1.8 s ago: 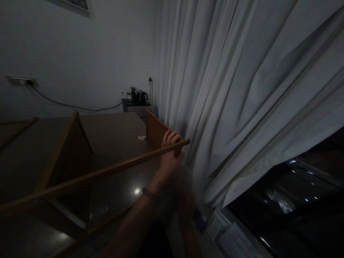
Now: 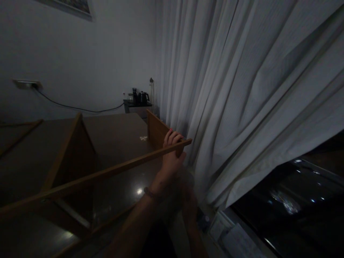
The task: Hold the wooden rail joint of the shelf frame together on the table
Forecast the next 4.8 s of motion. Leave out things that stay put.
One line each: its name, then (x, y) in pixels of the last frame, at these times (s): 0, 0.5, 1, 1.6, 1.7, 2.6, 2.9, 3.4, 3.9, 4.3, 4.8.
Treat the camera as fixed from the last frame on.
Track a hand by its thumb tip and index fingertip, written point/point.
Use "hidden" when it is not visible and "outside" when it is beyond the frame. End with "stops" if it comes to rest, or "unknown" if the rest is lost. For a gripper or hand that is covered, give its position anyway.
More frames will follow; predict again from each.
right hand: (182, 187)/(179, 188) (183, 186)/(179, 183) (179, 193)/(177, 188) (181, 190)/(177, 187) (183, 187)/(180, 183) (183, 189)/(182, 194) (182, 187)/(178, 196) (180, 190)/(178, 189) (180, 191)/(179, 191) (184, 184)/(182, 181) (181, 192)/(183, 186)

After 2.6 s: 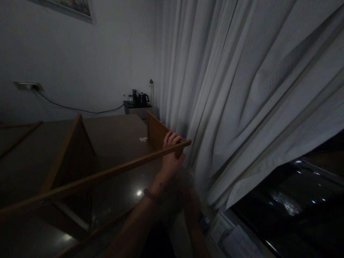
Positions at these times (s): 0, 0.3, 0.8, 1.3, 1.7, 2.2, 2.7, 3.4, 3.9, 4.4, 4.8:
right hand: (183, 191)/(182, 195) (182, 189)/(178, 197) (180, 191)/(178, 191) (179, 192)/(179, 192) (184, 186)/(182, 182) (181, 194)/(183, 187) (180, 190)/(184, 184) (181, 189)/(178, 184) (177, 193)/(176, 182) (178, 192)/(177, 182) (182, 191)/(178, 185)

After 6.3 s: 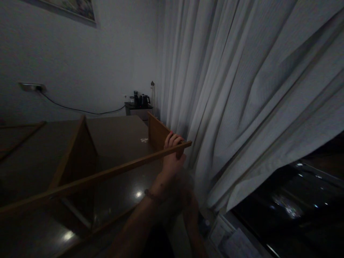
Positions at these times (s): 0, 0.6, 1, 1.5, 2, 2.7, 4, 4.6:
right hand: (182, 191)/(181, 189) (179, 197)/(181, 190) (179, 195)/(181, 188) (179, 187)/(182, 184) (186, 186)/(179, 189) (183, 191)/(180, 193) (181, 195)/(177, 186) (179, 193)/(178, 186)

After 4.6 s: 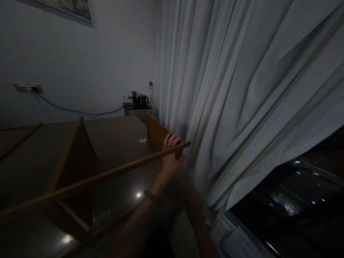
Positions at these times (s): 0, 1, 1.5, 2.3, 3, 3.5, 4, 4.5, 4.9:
right hand: (179, 193)/(177, 186) (185, 189)/(179, 191) (184, 187)/(179, 189) (183, 192)/(179, 190) (182, 190)/(182, 185) (182, 189)/(181, 184) (178, 197)/(177, 192) (185, 188)/(184, 180) (183, 191)/(181, 190)

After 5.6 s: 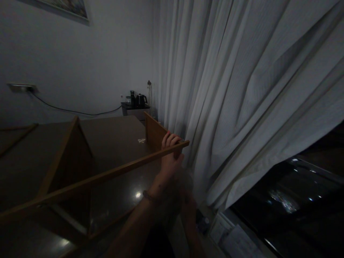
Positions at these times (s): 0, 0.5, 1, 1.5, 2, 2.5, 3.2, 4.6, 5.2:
right hand: (182, 190)/(178, 195) (180, 188)/(178, 192) (179, 189)/(174, 200) (179, 191)/(177, 190) (181, 196)/(178, 189) (179, 191)/(177, 191) (182, 188)/(181, 185) (181, 191)/(178, 196) (179, 190)/(175, 195)

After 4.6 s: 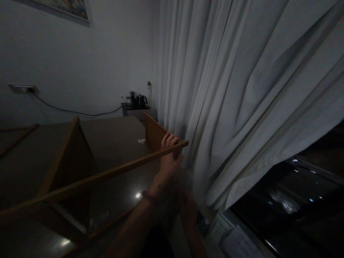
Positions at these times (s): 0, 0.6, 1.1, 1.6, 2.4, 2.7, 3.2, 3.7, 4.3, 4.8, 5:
right hand: (180, 191)/(177, 196) (179, 190)/(175, 196) (179, 191)/(177, 194) (182, 200)/(175, 195) (177, 190)/(181, 185) (178, 192)/(181, 186) (181, 193)/(183, 187) (179, 192)/(176, 197) (178, 196)/(176, 191) (180, 189)/(179, 191) (182, 189)/(179, 189)

